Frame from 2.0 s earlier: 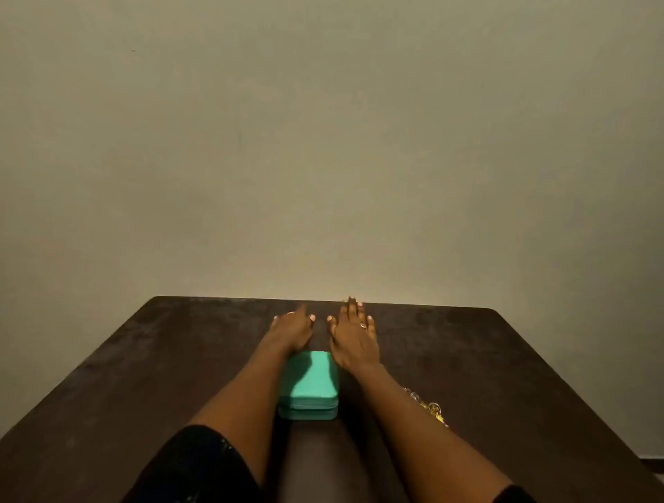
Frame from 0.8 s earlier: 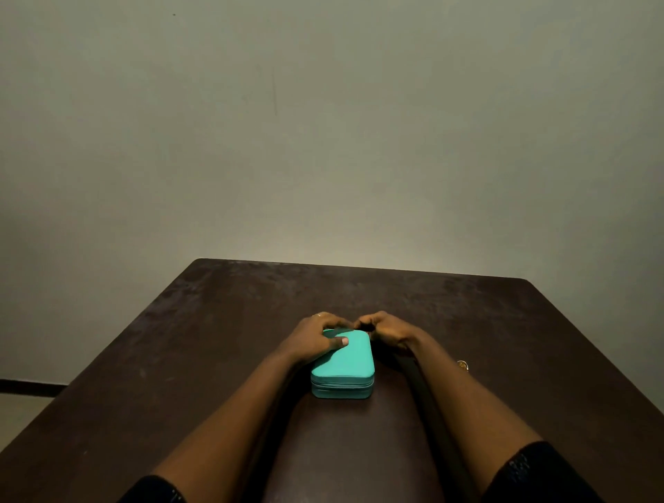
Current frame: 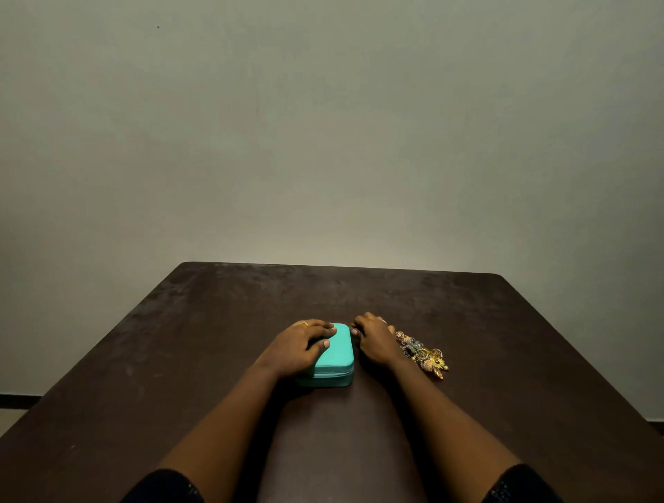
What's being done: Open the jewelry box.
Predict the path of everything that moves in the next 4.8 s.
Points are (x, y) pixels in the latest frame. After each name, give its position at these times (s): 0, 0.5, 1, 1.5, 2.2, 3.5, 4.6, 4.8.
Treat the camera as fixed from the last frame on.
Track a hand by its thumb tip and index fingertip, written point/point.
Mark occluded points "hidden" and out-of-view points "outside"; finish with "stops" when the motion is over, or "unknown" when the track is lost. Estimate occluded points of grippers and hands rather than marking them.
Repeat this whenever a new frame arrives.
left hand: (328, 339)/(336, 327) (327, 338)/(333, 331) (322, 336)/(334, 330) (322, 336)/(331, 324) (326, 383)/(312, 379) (283, 347)/(272, 356) (295, 310)/(304, 305) (321, 334)/(312, 323)
right hand: (357, 327)/(353, 329) (363, 350)/(365, 352) (350, 372)/(353, 371) (331, 384)/(342, 380) (342, 376)/(330, 331) (339, 375)/(331, 337) (335, 384)/(335, 325) (335, 388)/(347, 315)

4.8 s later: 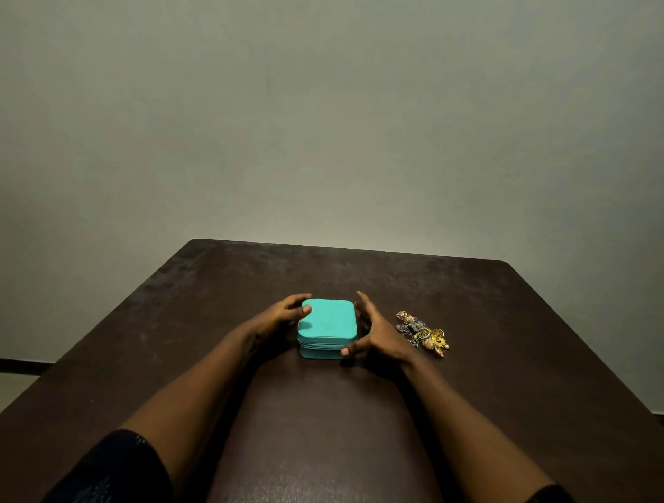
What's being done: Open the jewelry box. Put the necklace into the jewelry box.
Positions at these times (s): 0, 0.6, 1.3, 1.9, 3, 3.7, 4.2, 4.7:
turquoise jewelry box: (327, 328) (324, 347) (325, 339) (309, 343) (307, 345) (307, 344) stops
thin gold pendant necklace: hidden hidden (326, 318) (326, 318) (315, 322) (321, 312) (326, 299) (328, 297)
left hand: (326, 307)/(317, 298) (318, 323)/(320, 318) (294, 293)/(308, 326) (290, 308)/(286, 289) (322, 322)/(300, 308) (308, 298)/(303, 303) (317, 284)/(321, 293) (325, 286)/(328, 290)
right hand: (338, 359)/(352, 292) (344, 329)/(353, 303) (347, 317)/(345, 314) (338, 317)/(336, 338) (339, 302)/(337, 300) (329, 314)/(330, 295) (325, 305)/(319, 299) (328, 294)/(329, 291)

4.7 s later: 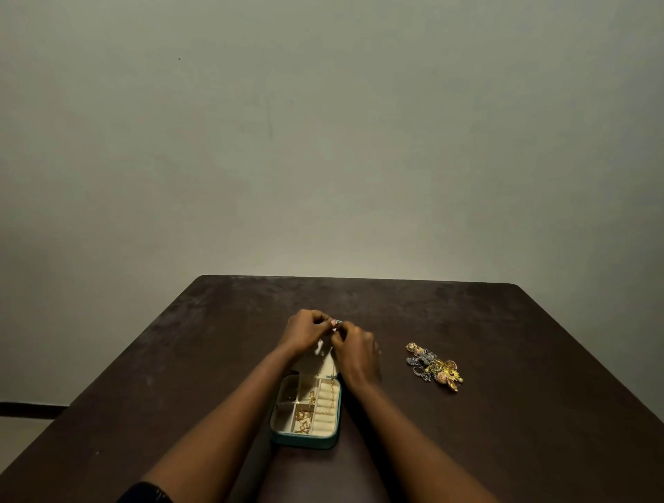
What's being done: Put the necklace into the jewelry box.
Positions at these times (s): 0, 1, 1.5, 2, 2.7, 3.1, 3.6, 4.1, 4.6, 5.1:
thin gold pendant necklace: (333, 337) (332, 344) (330, 343) (333, 341) (324, 336) (330, 305) (359, 330) (388, 345) (404, 353) (399, 351)
left hand: (331, 320)/(334, 324) (328, 313)/(332, 316) (336, 334)/(336, 326) (341, 325)/(338, 324) (331, 309)/(336, 314) (314, 270)/(323, 267) (315, 314)/(328, 303) (360, 367)/(346, 368) (407, 396)/(398, 377) (398, 386)/(394, 384)
right hand: (334, 329)/(335, 325) (342, 315)/(345, 320) (337, 317)/(333, 316) (338, 316)/(333, 316) (353, 302)/(352, 305) (350, 317)/(352, 313) (396, 296)/(393, 293) (421, 287)/(416, 291) (397, 313)/(397, 310) (396, 320)/(399, 321)

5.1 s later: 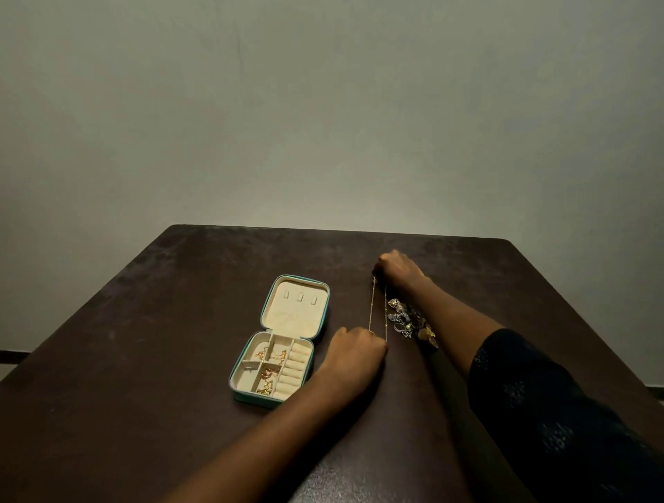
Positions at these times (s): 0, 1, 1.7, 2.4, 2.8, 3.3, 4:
thin gold pendant necklace: (379, 309) (376, 319) (382, 323) (382, 343) (372, 385) stops
left hand: (376, 343)/(373, 341) (388, 354)/(384, 348) (393, 377)/(387, 380) (315, 304)/(322, 303) (266, 330)/(271, 326) (245, 343)/(252, 341) (245, 336)/(254, 328)
right hand: (380, 275)/(383, 277) (382, 273)/(381, 269) (386, 277)/(384, 272) (370, 281)/(367, 272) (328, 305)/(327, 300) (282, 348)/(277, 341) (280, 344)/(278, 338)

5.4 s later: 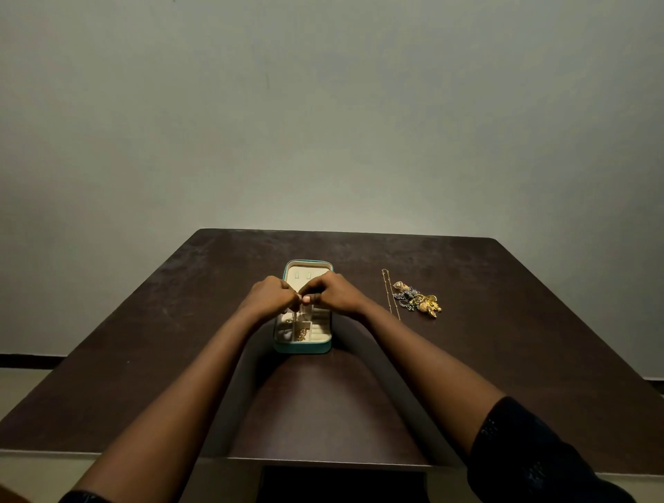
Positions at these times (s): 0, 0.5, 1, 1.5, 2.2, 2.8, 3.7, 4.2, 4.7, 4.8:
gold beaded chain necklace: (303, 312) (300, 295) (303, 279) (302, 237) (370, 254) (390, 268) (378, 258) (382, 258) (389, 256) (389, 257)
left hand: (295, 300)/(299, 305) (294, 257)/(298, 275) (282, 219)/(283, 233) (280, 219)/(275, 221) (328, 289)/(330, 290) (366, 310)/(371, 311) (363, 313)/(367, 314) (376, 312)/(377, 318) (381, 319)/(383, 319) (380, 319)/(381, 319)
right hand: (306, 298)/(300, 294) (306, 277)/(304, 277) (310, 262)/(311, 260) (339, 250)/(337, 249) (394, 239)/(396, 239) (388, 255)/(386, 253) (375, 260)/(372, 260) (373, 259)/(372, 258) (370, 270)/(374, 266) (370, 269)/(375, 266)

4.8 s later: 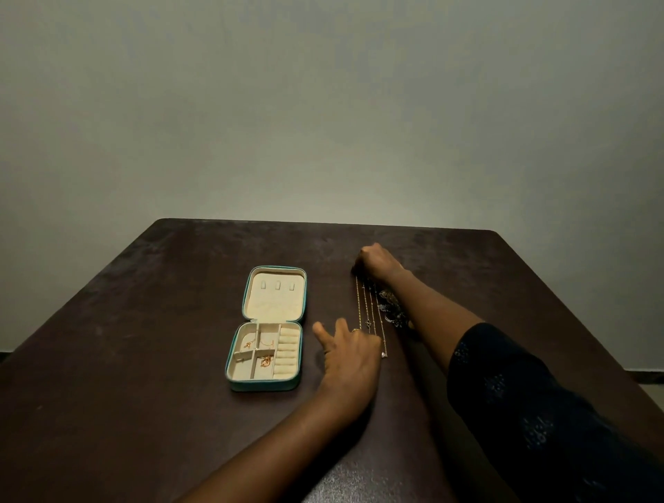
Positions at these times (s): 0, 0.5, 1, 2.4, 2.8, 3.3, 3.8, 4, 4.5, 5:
gold beaded chain necklace: (363, 312) (369, 331) (353, 465) stops
thin rose-gold chain necklace: (266, 362) (266, 362) hidden (258, 356) (266, 333) (269, 329) (265, 332) (263, 328) (272, 310) (301, 270)
left hand: (361, 345)/(363, 342) (350, 335)/(351, 330) (305, 331)/(298, 327) (248, 342)/(254, 332) (267, 333)/(274, 327) (270, 314)/(273, 315) (261, 296)/(265, 302) (258, 285)/(263, 293) (267, 282)/(269, 289) (250, 247)/(259, 263)
right hand: (353, 273)/(360, 267) (362, 270)/(363, 269) (333, 280)/(325, 277) (264, 353)/(269, 346) (273, 311)/(270, 316) (279, 303)/(277, 316) (285, 292)/(279, 301) (283, 287)/(276, 295) (290, 303)/(281, 301) (344, 266)/(339, 264)

